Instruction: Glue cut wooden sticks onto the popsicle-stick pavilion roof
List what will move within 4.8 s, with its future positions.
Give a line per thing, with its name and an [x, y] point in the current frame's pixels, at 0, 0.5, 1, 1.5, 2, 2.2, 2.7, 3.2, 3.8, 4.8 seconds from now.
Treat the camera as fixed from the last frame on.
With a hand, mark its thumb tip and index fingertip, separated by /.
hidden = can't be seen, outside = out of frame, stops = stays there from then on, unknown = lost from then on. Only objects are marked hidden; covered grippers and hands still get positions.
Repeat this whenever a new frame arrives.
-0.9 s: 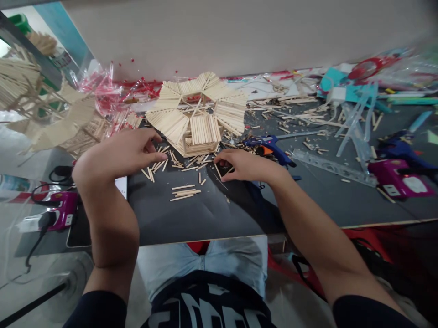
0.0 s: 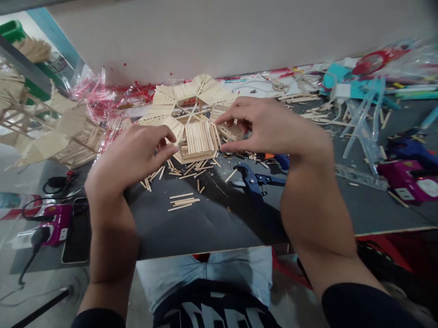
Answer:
short wooden stick: [218, 136] [218, 135] [218, 138] [219, 139] [219, 141] [219, 142] [221, 144] [228, 140] [240, 137] [232, 144]
left hand: [177, 149]/[174, 147] [196, 146]/[197, 140] [221, 154]/[216, 133] [218, 153]/[216, 133] [216, 152]/[215, 132] [215, 150]/[214, 132] [212, 147]/[212, 125] [211, 144]/[214, 125] [217, 142]/[215, 126] [210, 154]/[216, 129]
right hand: [218, 148]/[214, 128] [218, 150]/[216, 133] [219, 151]/[215, 140] [219, 151]/[214, 140] [220, 150]/[216, 139] [220, 150]/[217, 141] [220, 151]/[214, 136] [223, 151]/[223, 146] [225, 147]/[229, 161] [217, 145]/[214, 166]

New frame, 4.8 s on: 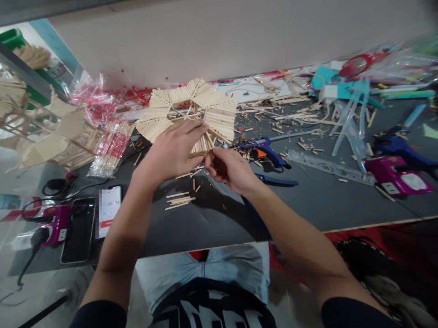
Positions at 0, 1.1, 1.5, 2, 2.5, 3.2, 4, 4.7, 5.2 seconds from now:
short wooden stick: [210, 140] [209, 140] [209, 140] [210, 141] [210, 140] [209, 141] [214, 147] [216, 148] [206, 167]
left hand: [204, 154]/[209, 130] [203, 138]/[207, 135] [204, 137]/[208, 132] [203, 138]/[209, 135] [204, 138]/[208, 135] [203, 139]/[207, 127] [208, 143]/[215, 144] [212, 149]/[216, 151] [192, 178]/[195, 174]
right hand: [209, 145]/[208, 165] [206, 147]/[208, 174] [207, 147]/[212, 174] [207, 147]/[213, 173] [206, 145]/[212, 169] [206, 145]/[212, 170] [216, 139]/[210, 170] [212, 151]/[218, 174] [248, 208]/[259, 178]

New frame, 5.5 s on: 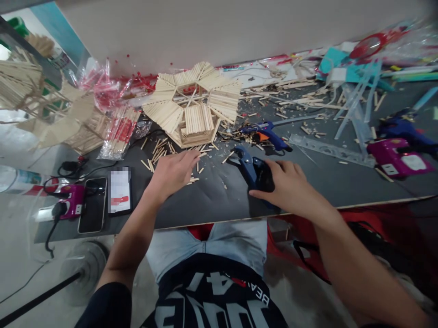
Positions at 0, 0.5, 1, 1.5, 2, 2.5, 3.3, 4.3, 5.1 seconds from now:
blue-handled cutter: [251, 170] [241, 164] [214, 170] [211, 168] [210, 168] [211, 168] [209, 165] [209, 166] [219, 189]
short wooden stick: [202, 155] [202, 152] [200, 155] [199, 154] [200, 153] [200, 153] [199, 154] [194, 148] [200, 153]
left hand: [196, 160]/[198, 156] [196, 158]/[198, 154] [198, 158]/[198, 157] [197, 159]/[198, 156] [196, 159]/[198, 157] [197, 159]/[198, 157] [195, 157]/[197, 158] [190, 154]/[191, 153] [197, 158]/[195, 156]
right hand: [251, 188]/[264, 161] [247, 182]/[244, 173] [214, 187]/[214, 178] [211, 185]/[211, 178] [209, 185]/[211, 179] [210, 184]/[210, 179] [213, 180]/[213, 187] [214, 182]/[217, 189] [222, 200]/[234, 178]

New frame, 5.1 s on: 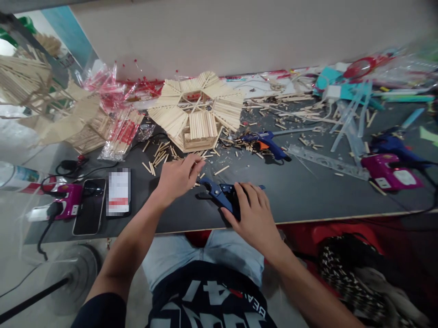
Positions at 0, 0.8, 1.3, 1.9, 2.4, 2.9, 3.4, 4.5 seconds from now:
short wooden stick: [203, 159] [207, 155] [206, 156] [210, 165] [205, 163] [194, 153] [192, 153] [188, 150]
left hand: [201, 163]/[198, 161] [195, 164]/[203, 152] [199, 168]/[201, 158] [207, 170]/[209, 167] [202, 163]/[201, 160] [197, 160]/[198, 157] [201, 157]/[196, 160] [190, 147]/[188, 161]
right hand: [223, 207]/[235, 185] [221, 109]/[214, 106] [225, 100]/[221, 105] [267, 83]/[268, 69] [211, 159]/[208, 159] [206, 149]/[191, 149] [217, 147]/[202, 145] [198, 155]/[183, 144]

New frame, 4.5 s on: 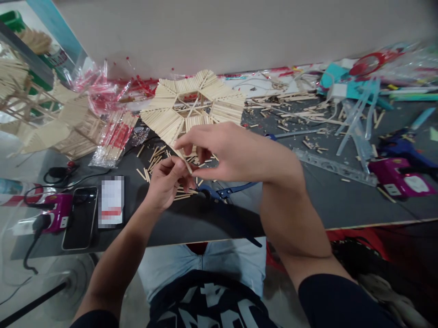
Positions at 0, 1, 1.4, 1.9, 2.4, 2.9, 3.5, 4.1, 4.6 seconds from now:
blue hot glue gun: [270, 138] [270, 138] [270, 138] [270, 138] [270, 138] [266, 142] [298, 124] [282, 69] [252, 94]
short wooden stick: [183, 160] [216, 132] [216, 133] [216, 133] [202, 163] [200, 168] [198, 168] [200, 168] [202, 169]
left hand: [185, 160]/[184, 171] [207, 171]/[202, 183] [212, 176]/[205, 186] [211, 178]/[206, 187] [201, 170]/[202, 174] [209, 176]/[204, 178] [207, 174]/[203, 178] [209, 175]/[204, 179] [211, 177]/[206, 182]
right hand: [196, 167]/[179, 154] [219, 143]/[214, 127] [216, 144]/[212, 132] [217, 144]/[213, 131] [207, 172]/[198, 159] [259, 151]/[270, 145] [283, 141]/[293, 137] [265, 97]/[271, 90] [253, 113]/[263, 108]

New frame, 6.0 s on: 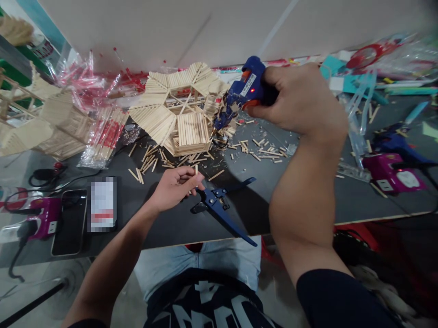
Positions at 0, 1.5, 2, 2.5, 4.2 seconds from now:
blue hot glue gun: [245, 88] [251, 79] [250, 77] [250, 75] [300, 79]
right hand: [247, 109]/[257, 101] [248, 102]/[251, 82] [250, 95]/[244, 75] [250, 98]/[249, 76] [264, 107]/[280, 93]

